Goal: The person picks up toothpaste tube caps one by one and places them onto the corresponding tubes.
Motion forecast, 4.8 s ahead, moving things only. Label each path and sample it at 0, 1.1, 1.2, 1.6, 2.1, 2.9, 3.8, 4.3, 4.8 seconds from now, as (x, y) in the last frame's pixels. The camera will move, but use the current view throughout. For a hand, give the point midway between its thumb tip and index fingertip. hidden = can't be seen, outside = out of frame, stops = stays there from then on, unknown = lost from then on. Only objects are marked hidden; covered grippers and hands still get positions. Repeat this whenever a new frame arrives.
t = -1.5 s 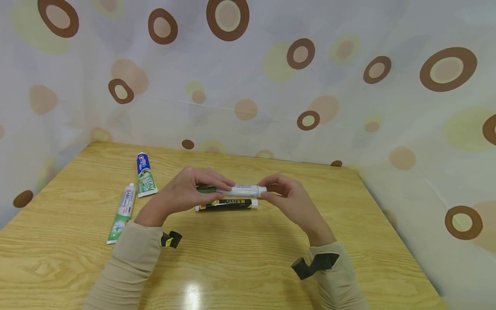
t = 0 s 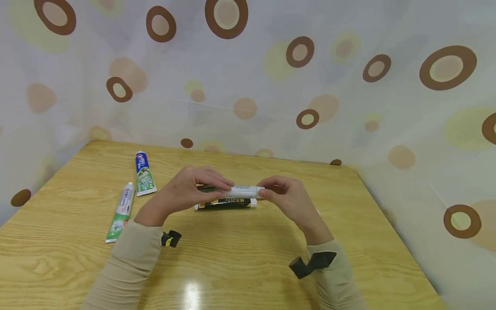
green and white toothpaste tube: (229, 191) (231, 199) (231, 200) (231, 207) (229, 215) (229, 218) (227, 215) stops
wide white cap: (260, 192) (260, 200) (260, 202) (260, 209) (260, 215) (258, 217) (255, 215) stops
left hand: (234, 192) (235, 200) (235, 201) (236, 208) (237, 217) (234, 222) (229, 220) stops
right hand: (263, 188) (263, 195) (263, 196) (262, 203) (262, 210) (261, 213) (256, 211) stops

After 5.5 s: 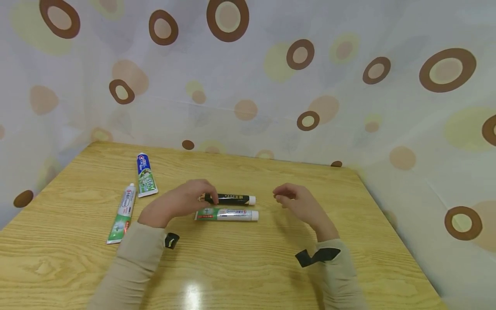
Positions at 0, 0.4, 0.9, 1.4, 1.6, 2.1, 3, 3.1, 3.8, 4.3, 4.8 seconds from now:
blue and green toothpaste tube: (145, 175) (145, 175) (145, 175) (144, 173) (143, 173) (144, 173) (155, 175) (157, 176) (157, 177) (162, 179) (167, 181)
left hand: (220, 203) (195, 184) (174, 169) (174, 184) (174, 189) (174, 192) (182, 194) (181, 190) (179, 193) (180, 184) (177, 180)
right hand: (279, 194) (305, 188) (310, 195) (307, 202) stops

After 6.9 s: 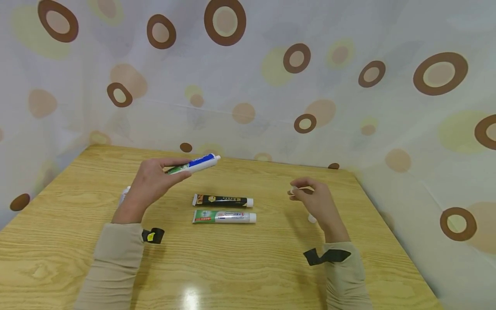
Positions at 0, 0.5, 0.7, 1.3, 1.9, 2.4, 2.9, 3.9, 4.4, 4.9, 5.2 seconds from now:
blue and green toothpaste tube: (190, 166) (203, 173) (209, 178) (219, 184) (220, 187) (221, 188) (221, 189) stops
small white cap: (293, 189) (284, 187) (281, 188) (262, 187) (258, 189) (257, 191) (257, 191) (258, 194) stops
left hand: (200, 167) (211, 175) (215, 180) (225, 188) (226, 190) (227, 191) stops
right hand: (295, 185) (287, 185) (282, 186) (267, 186) (266, 187) stops

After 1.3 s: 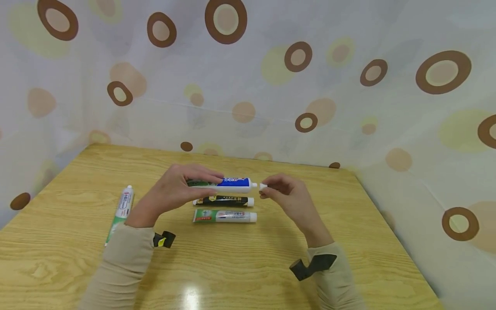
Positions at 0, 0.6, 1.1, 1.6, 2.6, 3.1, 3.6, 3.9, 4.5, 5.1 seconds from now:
blue and green toothpaste tube: (219, 183) (220, 186) (222, 188) (222, 188) stops

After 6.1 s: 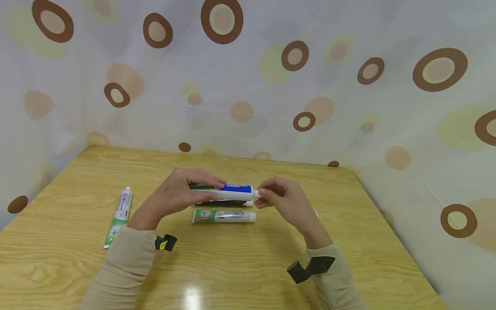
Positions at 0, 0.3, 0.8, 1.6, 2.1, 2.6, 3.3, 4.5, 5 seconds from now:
blue and green toothpaste tube: (222, 191) (222, 192) (223, 192) (223, 194) (222, 195) (224, 203) (225, 219) (221, 242) (221, 241)
small white cap: (257, 194) (257, 195) (258, 195) (258, 196) (258, 197) (259, 202) (259, 222) (259, 241) (259, 242)
left hand: (228, 191) (228, 192) (229, 193) (229, 194) (228, 194) (229, 202) (233, 218) (232, 238) (208, 201)
right hand: (264, 190) (261, 191) (261, 192) (261, 194) (261, 194) (262, 199) (260, 215) (259, 229) (280, 206)

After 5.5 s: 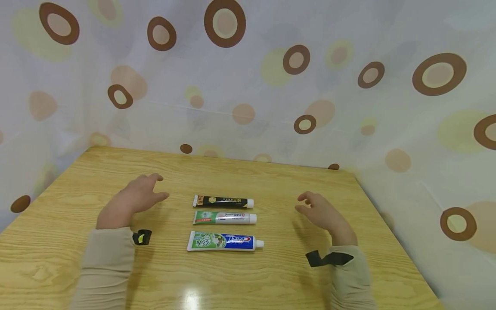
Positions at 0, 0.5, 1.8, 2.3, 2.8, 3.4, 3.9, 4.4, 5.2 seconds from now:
green and white toothpaste tube: (122, 217) (122, 217) (137, 207) (141, 196) (142, 192) (147, 178) (154, 172) (166, 168) (186, 175)
wide white cap: hidden hidden hidden hidden hidden hidden (307, 218) (306, 219) (301, 204)
left hand: (174, 185) (148, 189) (144, 210) (151, 201) (156, 191) (164, 172) (167, 167) (175, 166) (191, 174)
right hand: (300, 202) (306, 207) (307, 212) (307, 212) (308, 213) (310, 215) (310, 214) (311, 214) (301, 199)

